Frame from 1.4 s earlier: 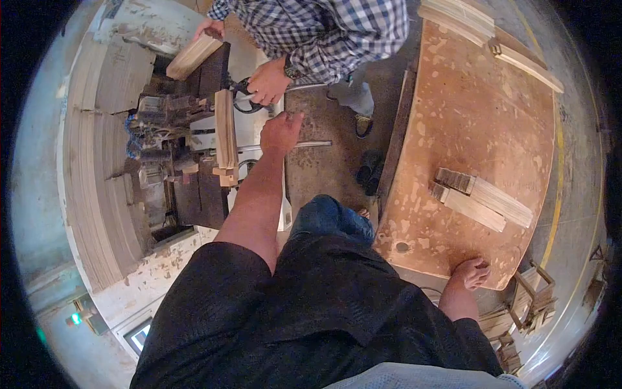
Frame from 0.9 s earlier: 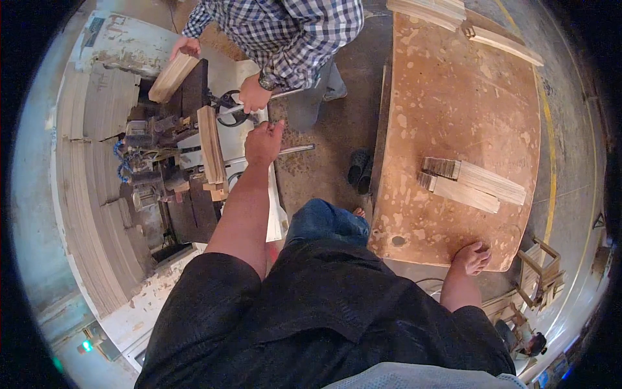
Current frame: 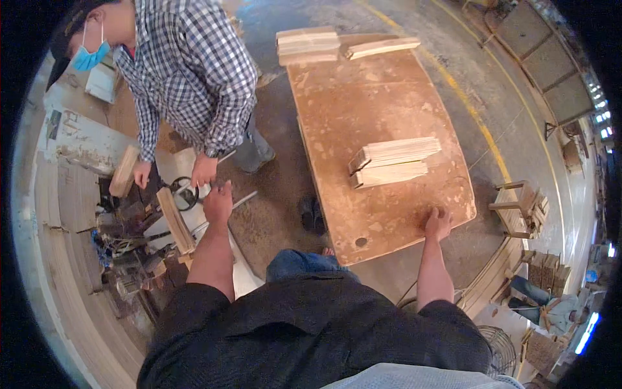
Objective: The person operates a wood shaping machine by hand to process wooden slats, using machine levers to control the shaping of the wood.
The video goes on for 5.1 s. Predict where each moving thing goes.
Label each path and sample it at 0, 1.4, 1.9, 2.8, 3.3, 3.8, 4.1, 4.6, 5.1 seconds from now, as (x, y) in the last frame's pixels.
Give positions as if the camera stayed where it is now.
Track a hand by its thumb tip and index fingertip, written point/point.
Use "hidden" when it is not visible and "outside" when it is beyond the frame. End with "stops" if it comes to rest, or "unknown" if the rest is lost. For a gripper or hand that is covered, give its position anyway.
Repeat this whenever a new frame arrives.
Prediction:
left hand: (228, 182)/(221, 191) (215, 164)/(214, 171) (210, 171)/(211, 178) (225, 175)/(217, 176) (223, 175)/(215, 176) (226, 176)/(217, 177) (239, 172)/(230, 173) (202, 97)/(195, 91) (235, 177)/(228, 180)
right hand: (437, 210)/(448, 208) (251, 326)/(241, 307) (253, 335)/(241, 317) (249, 345)/(225, 323) (246, 313)/(237, 298) (323, 298)/(315, 280) unknown

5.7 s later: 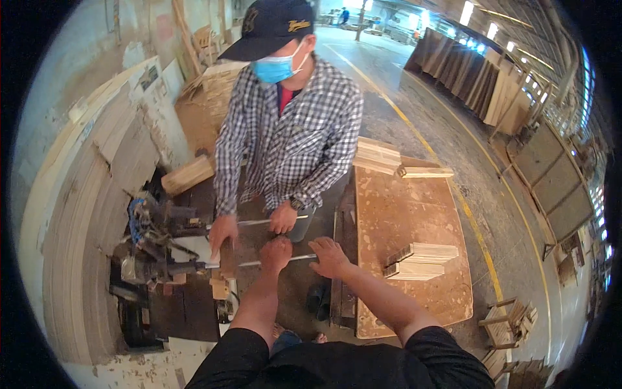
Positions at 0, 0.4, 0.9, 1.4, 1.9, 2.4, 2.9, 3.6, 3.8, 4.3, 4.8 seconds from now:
light wooden slat: hidden hidden hidden (174, 279) (171, 281) (170, 280) (169, 280) (179, 317) stops
light wooden slat: (227, 255) (227, 255) (227, 255) (227, 255) (227, 255) (227, 255) (227, 255) (227, 255) (223, 241) (183, 272) (175, 284)
left hand: (289, 241)/(283, 243) (278, 313)/(278, 309) (213, 309)/(212, 306) (209, 303)/(204, 299) (198, 283)/(191, 275) (196, 281)/(186, 274) (194, 281)/(185, 274) (218, 322)/(205, 306) (237, 271)/(220, 254) (201, 292)/(177, 282) (174, 283)/(169, 283)
right hand: (313, 261)/(311, 242) (307, 267)/(309, 261) (299, 273)/(304, 265) (299, 262)/(308, 253) stops

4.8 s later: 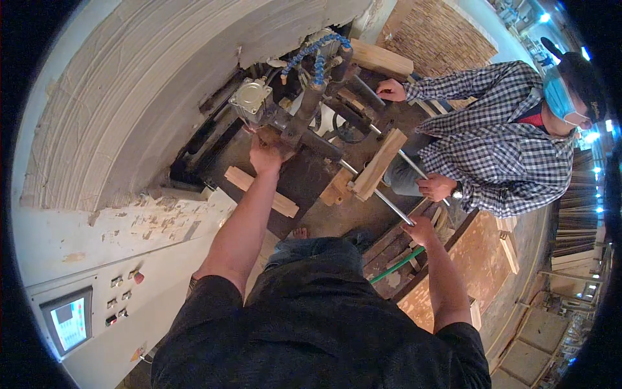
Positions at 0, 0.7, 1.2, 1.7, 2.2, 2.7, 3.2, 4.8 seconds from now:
light wooden slat: (260, 192) (260, 192) (260, 192) (259, 198) (312, 214) (504, 286) (452, 316) (452, 312)
left hand: (273, 140)/(265, 134) (292, 143)/(281, 138) (290, 160)/(280, 151) (292, 219)/(286, 196) (338, 243)/(344, 218) (390, 240)/(407, 228) (377, 221)/(397, 198) (374, 207)/(385, 185)
right hand: (402, 226)/(412, 226) (403, 227)/(408, 224) (400, 225)/(410, 224) (400, 224)/(409, 222) (334, 223)/(334, 212) (473, 292)/(481, 291) (445, 307)/(443, 316) (439, 316)/(442, 322)

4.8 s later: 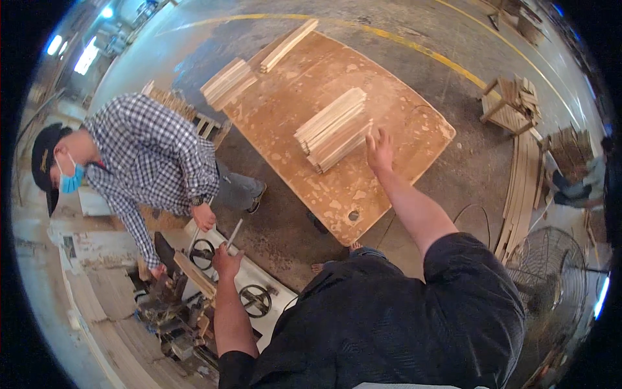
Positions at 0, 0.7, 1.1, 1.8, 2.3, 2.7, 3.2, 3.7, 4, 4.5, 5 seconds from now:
left hand: (242, 253)/(225, 245) (244, 247)/(240, 254) (242, 246)/(236, 249) (236, 241)/(231, 246) (236, 242)/(229, 244) (236, 242)/(229, 245) (235, 242)/(229, 245) (234, 240)/(229, 245) (235, 241)/(231, 245) (238, 246)/(237, 247) (236, 243)/(231, 242)
right hand: (364, 142)/(376, 131) (359, 197)/(359, 182) (358, 195)/(358, 180) (358, 196)/(359, 179) (359, 194)/(360, 178) (359, 195)/(360, 178) (359, 194)/(359, 179) (360, 194)/(360, 179) (359, 193)/(359, 178) (356, 192)/(357, 176) (355, 199)/(355, 184)

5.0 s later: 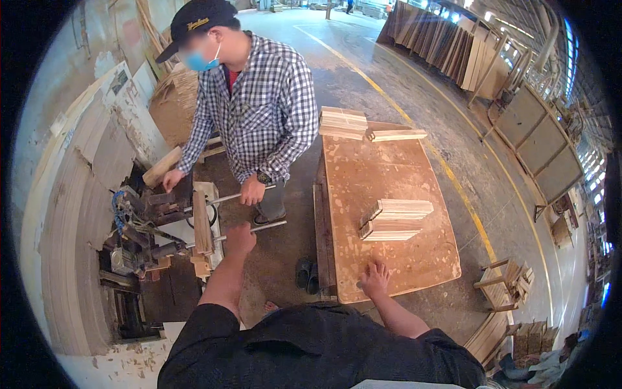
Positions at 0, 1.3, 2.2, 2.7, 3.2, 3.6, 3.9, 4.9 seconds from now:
light wooden slat: hidden (157, 265) (157, 265) (162, 280) (174, 304) stops
light wooden slat: (202, 222) (201, 219) (191, 317) (184, 326) (151, 285) (162, 260) (161, 262) (161, 270)
left hand: (251, 233)/(247, 228) (215, 236)/(204, 236) (217, 324)/(217, 320) (215, 324)/(209, 323) (173, 280)/(167, 281) (178, 256)/(171, 258) (179, 261)/(179, 264) (177, 269)/(171, 271)
right hand: (363, 274)/(371, 263) (255, 237)/(260, 227) (186, 280)/(182, 268) (183, 284)/(181, 277) (213, 292)/(205, 287) (248, 226)/(246, 219) (255, 236)/(259, 223) (256, 245)/(257, 233)

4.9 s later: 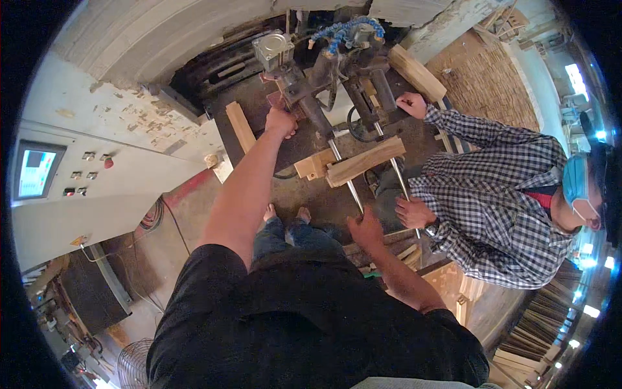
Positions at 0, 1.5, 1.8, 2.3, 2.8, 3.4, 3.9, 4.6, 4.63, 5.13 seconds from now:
left hand: (294, 118)/(289, 107) (253, 253)/(249, 243) (237, 247)/(231, 237) (249, 251)/(245, 242) (251, 246)/(245, 236) (250, 249)/(245, 240) (248, 251)/(242, 240) (247, 252)/(243, 241) (247, 252)/(243, 241) (257, 215)/(253, 209)
right hand: (349, 220)/(363, 215) (352, 205)/(363, 204) (351, 205)/(362, 204) (349, 208)/(362, 201) (355, 207)/(368, 200) (355, 207)/(369, 199) (352, 211)/(366, 202) (352, 212)/(366, 200) (352, 212)/(366, 200) (359, 217)/(364, 211)

